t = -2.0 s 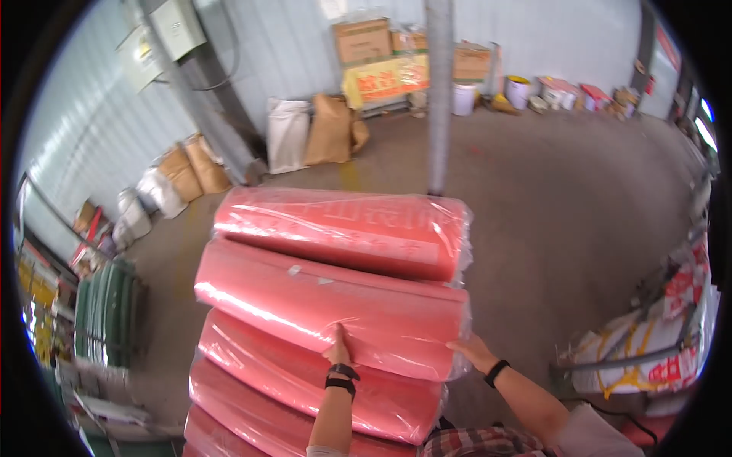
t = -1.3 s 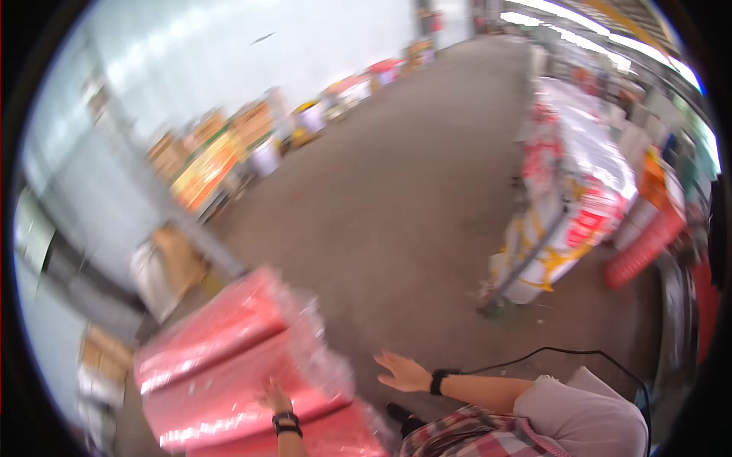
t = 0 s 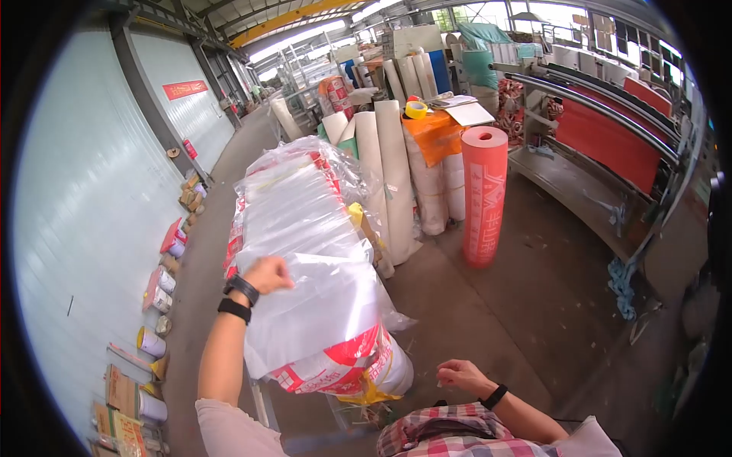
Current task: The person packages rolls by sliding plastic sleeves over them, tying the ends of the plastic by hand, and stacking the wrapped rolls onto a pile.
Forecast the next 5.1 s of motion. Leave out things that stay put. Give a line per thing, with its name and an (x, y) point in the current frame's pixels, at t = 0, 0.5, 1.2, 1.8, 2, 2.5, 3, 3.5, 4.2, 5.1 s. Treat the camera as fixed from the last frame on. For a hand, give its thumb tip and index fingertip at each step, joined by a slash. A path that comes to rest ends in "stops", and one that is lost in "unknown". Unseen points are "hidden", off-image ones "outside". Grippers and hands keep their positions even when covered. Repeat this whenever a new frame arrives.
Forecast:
red roll with white stickers: (484, 199) (484, 199) (484, 199) (484, 199) (484, 199) (484, 199) (484, 199) (484, 199) (510, 229) (515, 232)
clear plastic sleeve: (311, 268) (429, 179) (539, 150) (511, 107) (500, 111) (494, 118) (510, 139) (486, 132) (510, 144) (502, 152)
left hand: (300, 287)/(292, 287) (506, 247)/(502, 252) (548, 193)/(552, 191) (501, 114)/(500, 114) (479, 99)/(475, 99) (474, 104)/(478, 106) (478, 156)/(478, 157) (453, 142)/(454, 142) (483, 156)/(486, 159) (486, 192)/(487, 194)
right hand: (442, 371)/(439, 371) (511, 253)/(506, 250) (576, 155)/(575, 138) (532, 114)/(529, 110) (526, 100)/(524, 97) (521, 101)/(517, 105) (527, 141)/(527, 142) (492, 123)/(492, 125) (502, 141)/(502, 142) (513, 161)/(512, 165)

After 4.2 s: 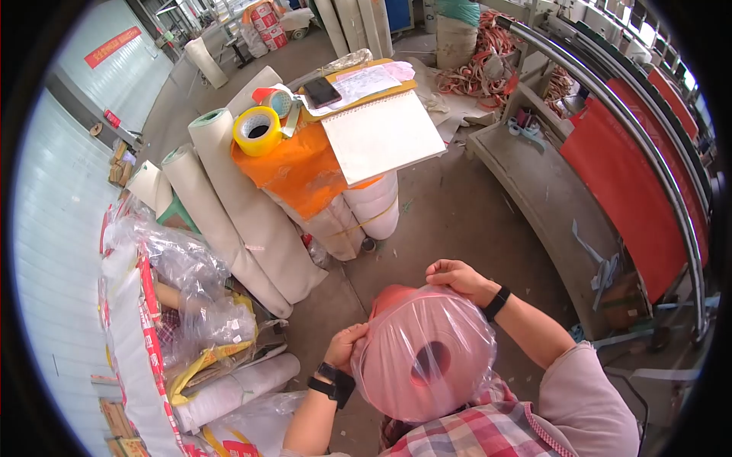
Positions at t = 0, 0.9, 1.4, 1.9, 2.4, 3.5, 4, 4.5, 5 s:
red roll with white stickers: (421, 352) (434, 327) (459, 352) (450, 361) (332, 355) outside (312, 455) outside (392, 442)
clear plastic sleeve: (426, 354) (425, 327) (476, 372) (457, 377) (428, 426) outside outside outside outside
left hand: (364, 326)/(369, 333) (369, 355)/(374, 350) (424, 394)/(424, 392) (424, 378)/(429, 374) (343, 432)/(346, 420) outside outside outside outside
right hand: (430, 277)/(430, 275) (451, 284)/(449, 289) (465, 309)/(466, 310) (425, 317)/(424, 313) (398, 360)/(417, 375) outside (240, 446)/(236, 440) outside outside/(405, 444)

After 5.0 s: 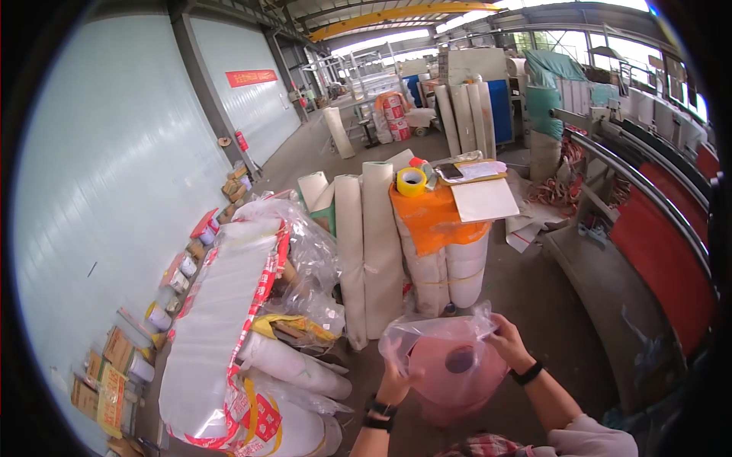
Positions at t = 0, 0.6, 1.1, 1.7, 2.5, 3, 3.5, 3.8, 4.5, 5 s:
red roll with white stickers: (455, 375) (452, 398) (439, 416) stops
clear plastic sleeve: (444, 356) (446, 395) (436, 414) (448, 407) (441, 414) (443, 407) (441, 413) stops
left hand: (420, 382)/(383, 345) (355, 390)/(365, 402) (342, 402)/(351, 415) (378, 396)/(384, 411) (390, 393)/(395, 397) (433, 397)/(428, 393) (430, 394)/(419, 393) (446, 411)/(426, 384) (433, 407)/(443, 390) (428, 395)/(430, 393)
right hand: (482, 343)/(480, 323) (505, 349)/(503, 366) (487, 385)/(489, 363) (492, 372)/(471, 370) (487, 372)/(479, 391) (438, 420)/(444, 417) (451, 398)/(449, 390) (443, 422)/(437, 403) (457, 415)/(445, 410) (456, 431)/(443, 425)

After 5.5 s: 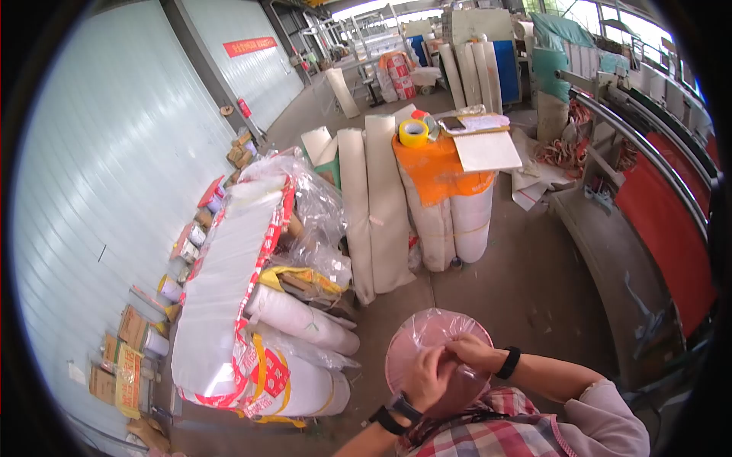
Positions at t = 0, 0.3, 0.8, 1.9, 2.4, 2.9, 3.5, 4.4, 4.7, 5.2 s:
left hand: (449, 362)/(444, 350) (450, 370)/(453, 360) (438, 379)/(439, 375) (443, 355)/(443, 353) (446, 355)/(449, 351) (443, 362)/(441, 355) (440, 358)/(442, 351) (448, 359)/(434, 357) (435, 356)/(428, 359) (378, 386)/(376, 385)
right hand: (443, 347)/(440, 352) (446, 339)/(441, 348) (445, 351)/(446, 350) (455, 351)/(451, 362) (457, 354)/(456, 360) (454, 357)/(456, 366) (452, 354)/(450, 363) (452, 352)/(452, 359) (454, 349)/(451, 356) (444, 360)/(445, 353)

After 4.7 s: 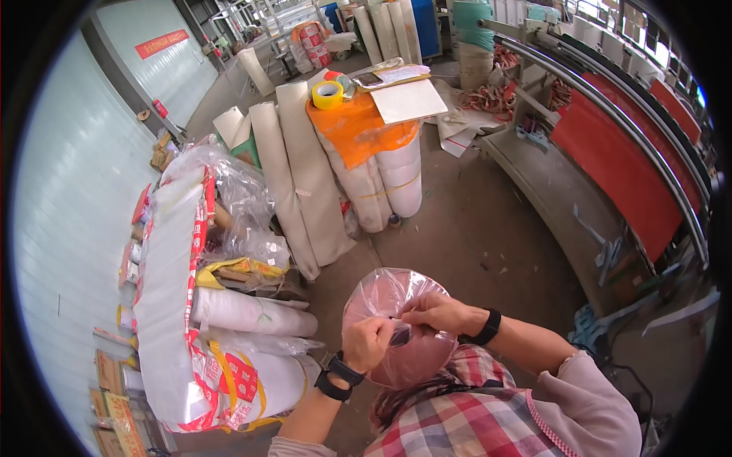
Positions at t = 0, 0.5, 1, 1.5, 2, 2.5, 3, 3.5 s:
red roll with white stickers: (399, 328) (393, 340) outside outside hidden hidden hidden hidden
clear plastic sleeve: (399, 324) (394, 337) outside outside hidden hidden hidden hidden
left hand: (391, 325)/(383, 329) (342, 366)/(341, 365) outside outside unknown
right hand: (408, 313)/(407, 321) (403, 325)/(401, 317) outside outside outside outside outside outside

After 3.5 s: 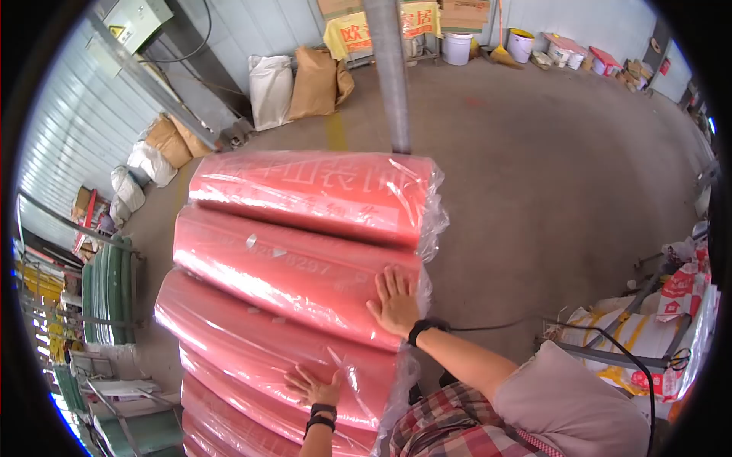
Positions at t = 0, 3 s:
left hand: (341, 376)/(295, 368) (691, 134)/(692, 137)
right hand: (372, 303)/(382, 275) (688, 162)/(687, 165)

